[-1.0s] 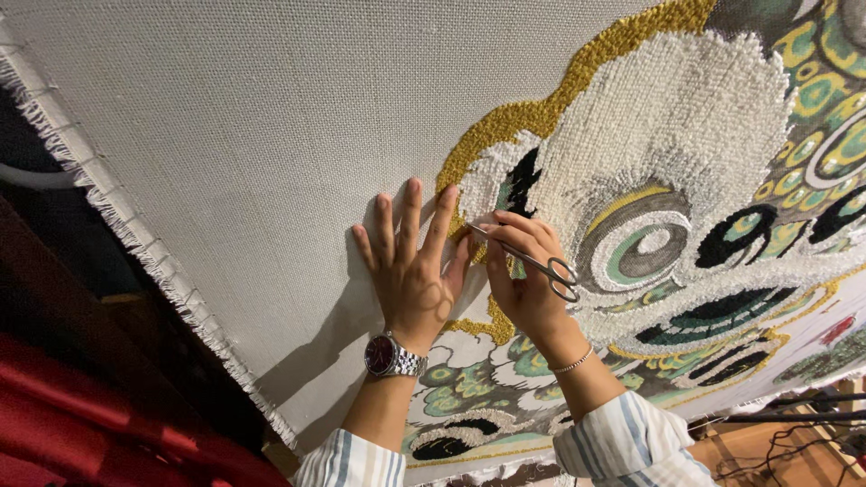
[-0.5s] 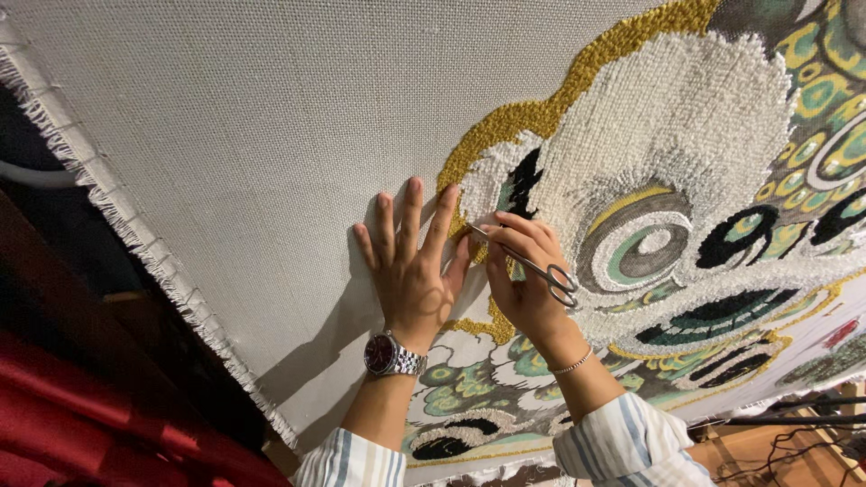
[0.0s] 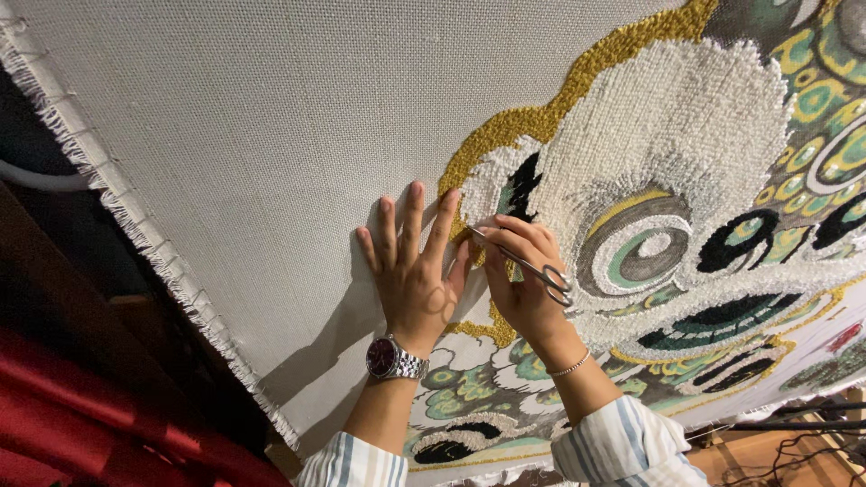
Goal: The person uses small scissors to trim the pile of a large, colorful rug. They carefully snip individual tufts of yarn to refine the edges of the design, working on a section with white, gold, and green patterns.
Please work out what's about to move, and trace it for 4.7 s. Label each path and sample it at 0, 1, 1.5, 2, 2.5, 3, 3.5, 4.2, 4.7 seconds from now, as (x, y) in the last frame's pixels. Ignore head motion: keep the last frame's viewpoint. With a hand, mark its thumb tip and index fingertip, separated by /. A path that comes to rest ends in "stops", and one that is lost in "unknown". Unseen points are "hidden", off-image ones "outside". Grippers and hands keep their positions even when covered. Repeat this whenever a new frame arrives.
small metal scissors: (526, 264) (537, 265) (522, 250) (527, 255) (584, 270) (567, 257) (560, 256) (569, 263) (556, 259)
left hand: (470, 242)/(454, 196) (471, 242)/(438, 189) (469, 238)/(438, 186) (468, 243)/(441, 189) (467, 239)/(440, 196) (466, 238)/(441, 194) (484, 235)/(472, 184) (502, 243)/(483, 187) (501, 245)/(485, 189)
right hand: (490, 247)/(488, 235) (499, 243)/(499, 233) (486, 231)/(486, 218) (490, 237)/(489, 224) (549, 250)/(550, 237) (526, 233)/(527, 220) (518, 228)/(517, 219) (532, 240)/(533, 229) (521, 240)/(520, 227)

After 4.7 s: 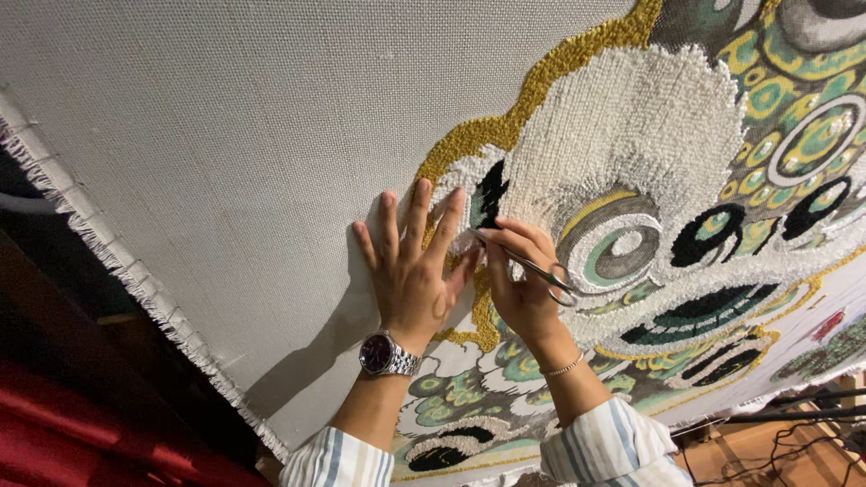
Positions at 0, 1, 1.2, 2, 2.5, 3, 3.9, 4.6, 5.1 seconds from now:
small metal scissors: (528, 264) (541, 281) (535, 274) (535, 273) (540, 285) (539, 282) (533, 293) (545, 297) (543, 295)
left hand: (477, 252)/(456, 197) (491, 269)/(476, 213) (480, 276)/(482, 221) (481, 266)/(480, 215) (483, 273)/(478, 217) stops
right hand: (494, 246)/(492, 234) (509, 261)/(510, 250) (504, 256)/(505, 246) (504, 255)/(506, 244) (506, 263)/(505, 255) (505, 261)/(502, 252) (506, 274)/(501, 265) (513, 275)/(512, 268) (510, 273)/(509, 264)

